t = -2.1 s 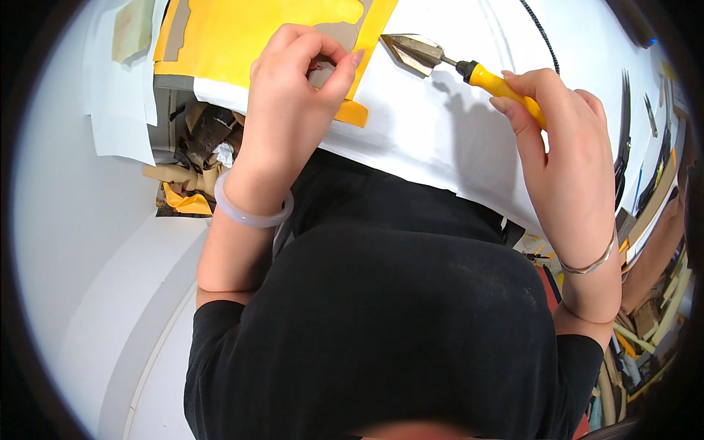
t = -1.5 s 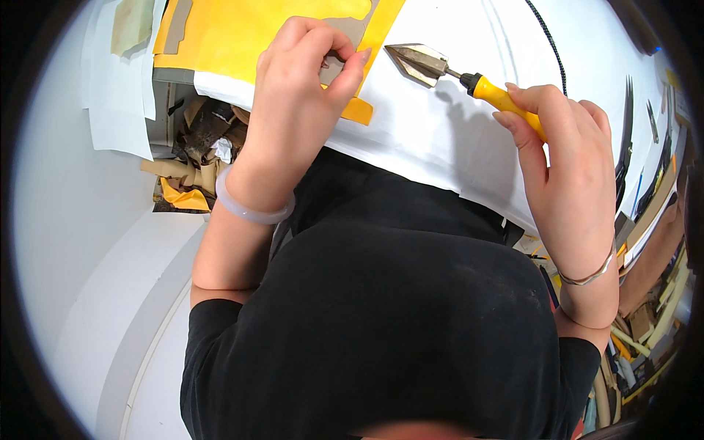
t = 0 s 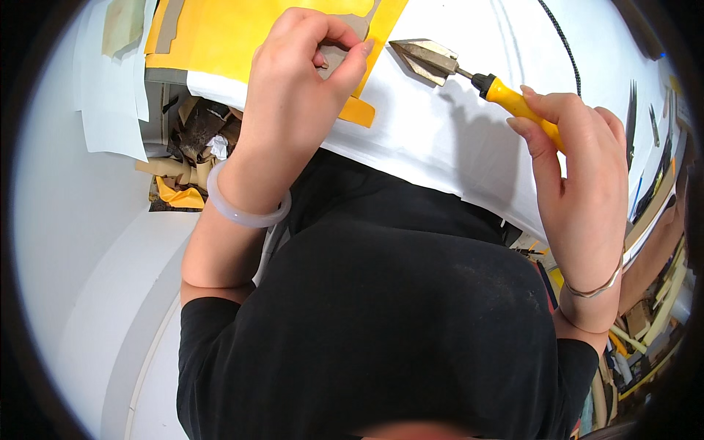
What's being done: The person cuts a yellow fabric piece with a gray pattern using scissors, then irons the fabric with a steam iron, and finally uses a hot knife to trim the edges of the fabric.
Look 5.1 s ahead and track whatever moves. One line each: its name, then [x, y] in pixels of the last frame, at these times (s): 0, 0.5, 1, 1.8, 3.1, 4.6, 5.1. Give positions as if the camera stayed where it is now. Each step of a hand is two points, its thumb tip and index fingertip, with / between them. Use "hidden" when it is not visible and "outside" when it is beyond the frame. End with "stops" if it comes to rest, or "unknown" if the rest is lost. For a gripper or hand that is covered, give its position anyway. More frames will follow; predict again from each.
yellow-handled hot knife with pointed metal head: [482, 82] [476, 81] [467, 74] [480, 55] [466, 79] [479, 64] [468, 97]
left hand: [362, 54]/[346, 48] [356, 50]/[343, 47] [361, 52]/[348, 53] [359, 53]/[348, 52] [350, 55]/[344, 52] [348, 79]/[335, 68] [343, 71]/[331, 69]
right hand: [525, 127]/[530, 105] [519, 123]/[523, 101] [512, 111]/[516, 91] [527, 96]/[522, 73] [519, 115]/[513, 89] [531, 107]/[524, 81] [515, 133]/[515, 109]

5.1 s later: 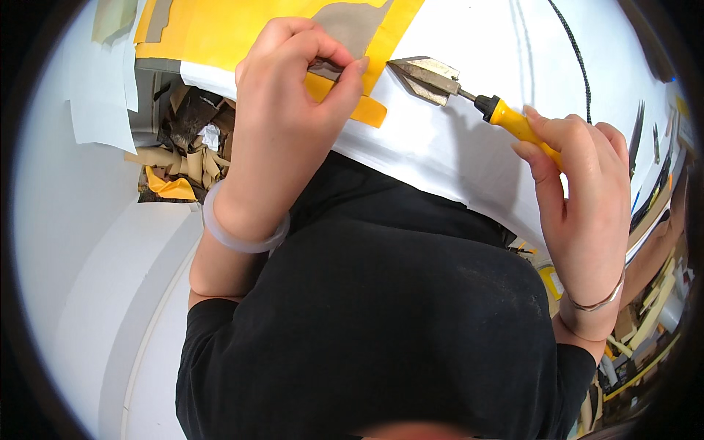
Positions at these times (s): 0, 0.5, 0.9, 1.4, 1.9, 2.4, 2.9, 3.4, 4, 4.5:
yellow-handled hot knife with pointed metal head: [485, 106] [465, 89] [469, 70] [486, 92] [484, 109] [477, 98] [493, 84] [484, 115] [454, 86] [502, 87]
yellow fabric piece with gray pattern: [259, 16] [259, 19] [257, 19] [248, 26] [243, 36] [245, 38] [243, 40] [232, 57] stops
left hand: [353, 66]/[340, 64] [350, 67]/[343, 61] [346, 68]/[339, 62] [347, 75]/[339, 66] [347, 73]/[341, 65] [350, 73]/[341, 65] [351, 77]/[344, 69] [339, 78]/[325, 70] [320, 73]/[314, 64] [339, 92]/[327, 85]
right hand: [530, 148]/[534, 124] [521, 135]/[518, 106] [528, 114]/[517, 87] [532, 134]/[530, 110] [527, 151]/[528, 126] [524, 137]/[516, 108] [538, 131]/[535, 105] [529, 153]/[526, 129] [515, 124]/[507, 96] [553, 130]/[546, 107]

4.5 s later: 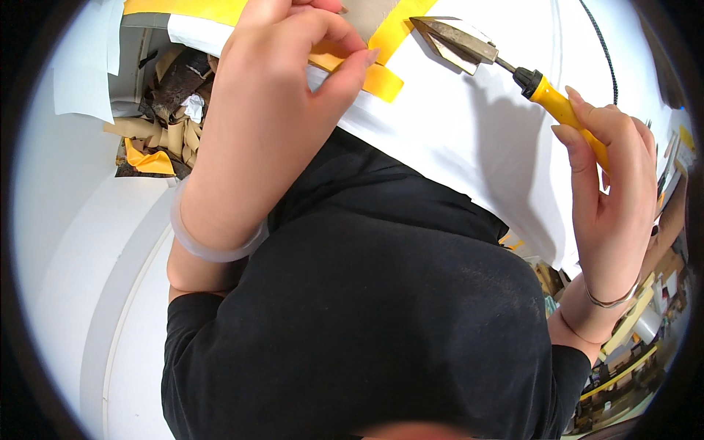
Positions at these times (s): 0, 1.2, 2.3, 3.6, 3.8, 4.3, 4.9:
yellow-handled hot knife with pointed metal head: [527, 81] [500, 90] [494, 72] hidden hidden hidden hidden
yellow fabric piece with gray pattern: [231, 8] [361, 22] outside outside outside [412, 2] outside
left hand: [349, 60]/[338, 48] [350, 50]/[337, 41] [267, 40]/[313, 3] [360, 147]/[375, 85] [456, 137]/[480, 57] [304, 118]/[374, 108] [287, 94]/[310, 97]
right hand: [572, 135]/[570, 110] [553, 134]/[549, 104] [555, 106]/[544, 74] unknown

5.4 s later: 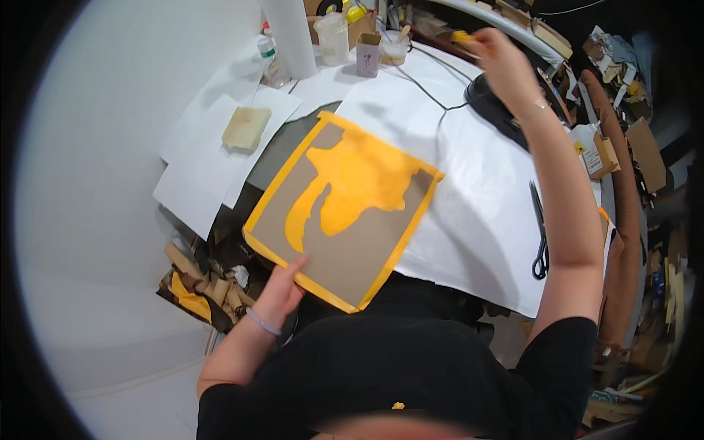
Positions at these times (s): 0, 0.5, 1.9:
yellow-handled hot knife with pointed metal head: [460, 38] [384, 34] hidden
yellow fabric piece with gray pattern: [343, 203] [322, 196] [244, 130]
left hand: [298, 254]/[304, 243] [295, 256]/[297, 238] [254, 216]/[239, 191]
right hand: [468, 44]/[473, 42] [380, 34]/[401, 36] [540, 83]/[546, 73]

